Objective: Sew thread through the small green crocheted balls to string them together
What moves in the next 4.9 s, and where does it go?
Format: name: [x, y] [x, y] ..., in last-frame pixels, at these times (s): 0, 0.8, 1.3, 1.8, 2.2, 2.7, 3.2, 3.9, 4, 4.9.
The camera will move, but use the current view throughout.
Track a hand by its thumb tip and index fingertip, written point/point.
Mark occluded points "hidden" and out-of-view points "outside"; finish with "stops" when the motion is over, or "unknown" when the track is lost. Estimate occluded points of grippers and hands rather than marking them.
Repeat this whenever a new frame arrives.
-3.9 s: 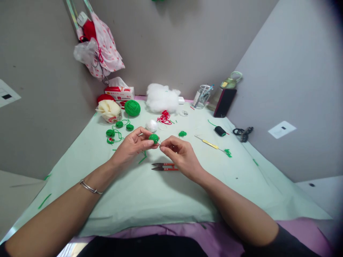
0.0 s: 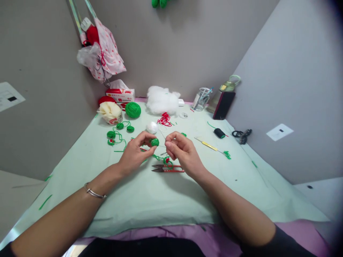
small green crocheted ball: [155, 142] [154, 139] [157, 144] [157, 145] [156, 143] [159, 149] [155, 141] [155, 141] [155, 142] [157, 146]
sewing needle with thin thread: [163, 136] [162, 143] [162, 145] [163, 146] [162, 142] [175, 130] [163, 143] stops
left hand: [158, 147]/[156, 140] [156, 144]/[154, 136] [160, 149]/[156, 142] [162, 150]/[156, 143] [160, 147]/[156, 139] [160, 153]/[162, 146] [157, 144]/[159, 137] [158, 144]/[158, 137] [158, 145]/[158, 138] [161, 151]/[160, 144]
right hand: [163, 142]/[167, 146] [168, 146]/[163, 147] [164, 147]/[162, 149] [163, 149]/[164, 151] [163, 144]/[164, 146] [176, 140]/[177, 141] [168, 146]/[163, 147] [167, 149]/[163, 151] [166, 150]/[162, 152] [162, 148]/[163, 148]

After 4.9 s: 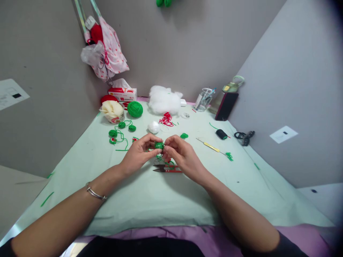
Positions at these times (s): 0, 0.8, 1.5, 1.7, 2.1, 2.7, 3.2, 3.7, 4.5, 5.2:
small green crocheted ball: [159, 146] [159, 152] [158, 143] [158, 143] [158, 145] [161, 145] [158, 144] [157, 144] [155, 140] [155, 142]
left hand: [163, 151]/[162, 143] [160, 155]/[166, 151] [159, 145]/[161, 139] [159, 146]/[160, 140] [159, 148]/[160, 140] [162, 149]/[164, 141] [162, 147]/[160, 143] [161, 148]/[159, 144] [159, 144]/[158, 137] [158, 147]/[159, 138]
right hand: [164, 148]/[165, 148] [244, 110]/[245, 115] [174, 145]/[170, 147] [175, 144]/[170, 148] [173, 146]/[169, 150] [167, 146]/[167, 147] [167, 148]/[161, 149] [172, 141]/[171, 145] [174, 144]/[170, 146] [172, 147]/[169, 152]

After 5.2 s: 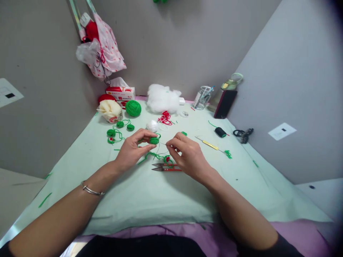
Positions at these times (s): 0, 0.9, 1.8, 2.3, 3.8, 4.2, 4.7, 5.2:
small green crocheted ball: [154, 141] [156, 143] [157, 144] [157, 149] [143, 138] [142, 137] [144, 134] [148, 136]
red thread snips: [168, 168] [168, 168] [168, 168] [168, 168] [168, 168] [168, 168] [168, 159] [170, 135]
sewing needle with thin thread: [163, 143] [162, 145] [164, 146] hidden [211, 124] hidden hidden hidden
left hand: [157, 146]/[158, 137] [160, 148]/[161, 140] [162, 150]/[156, 143] [162, 152]/[162, 149] [147, 130]/[147, 138] [145, 131]/[149, 130] [145, 133]/[151, 128] [152, 141]/[155, 126]
right hand: [171, 146]/[167, 151] [168, 147]/[163, 148] [165, 147]/[166, 148] [163, 149]/[158, 151] [216, 119]/[224, 124] [189, 133]/[190, 128] [174, 163]/[168, 157] [173, 135]/[168, 138]

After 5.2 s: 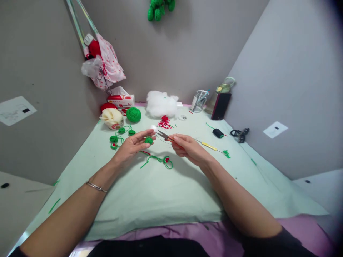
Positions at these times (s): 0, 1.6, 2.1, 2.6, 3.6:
small green crocheted ball: [149, 141] [148, 143] [117, 128] [113, 139] hidden
red thread snips: [169, 138] [166, 175] stops
sewing needle with thin thread: hidden [176, 134] [168, 119] [119, 48] hidden
left hand: [153, 145]/[154, 131] [153, 149]/[157, 135] [119, 127]/[123, 120] [116, 135]/[115, 124] [109, 122]/[112, 123]
right hand: [172, 139]/[167, 141] [181, 136]/[177, 137] [170, 122]/[168, 122] [122, 51]/[119, 50] [111, 23]/[110, 27]

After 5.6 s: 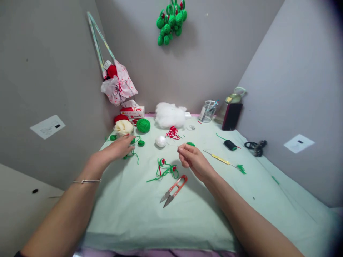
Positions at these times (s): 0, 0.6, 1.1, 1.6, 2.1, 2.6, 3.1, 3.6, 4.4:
yarn needle: [178, 148] [183, 147] [180, 147] [172, 152] [177, 149] [176, 152] [178, 148] [173, 153] [173, 152]
small green crocheted ball with yarn tail: [141, 143] [153, 159] [160, 162] [168, 166] [154, 166] [158, 168] [161, 170] [165, 172] [169, 169]
small green crocheted ball with yarn tail: [132, 141] [143, 152] hidden hidden hidden [142, 154] stops
left hand: [134, 145]/[136, 138] [150, 141]/[151, 140] [160, 154]/[165, 154] [170, 154]/[169, 157] [169, 149]/[168, 154] [173, 156]/[170, 162] [174, 154]/[173, 161] [173, 150]/[173, 155] [171, 154]/[178, 150]
right hand: [177, 147]/[180, 152] [183, 144]/[185, 150] [181, 145]/[182, 148] [172, 154]/[172, 157] [178, 148]/[177, 153] [176, 151]/[178, 154] [176, 151]/[181, 152] [173, 155]/[175, 158] [176, 154]/[174, 155]

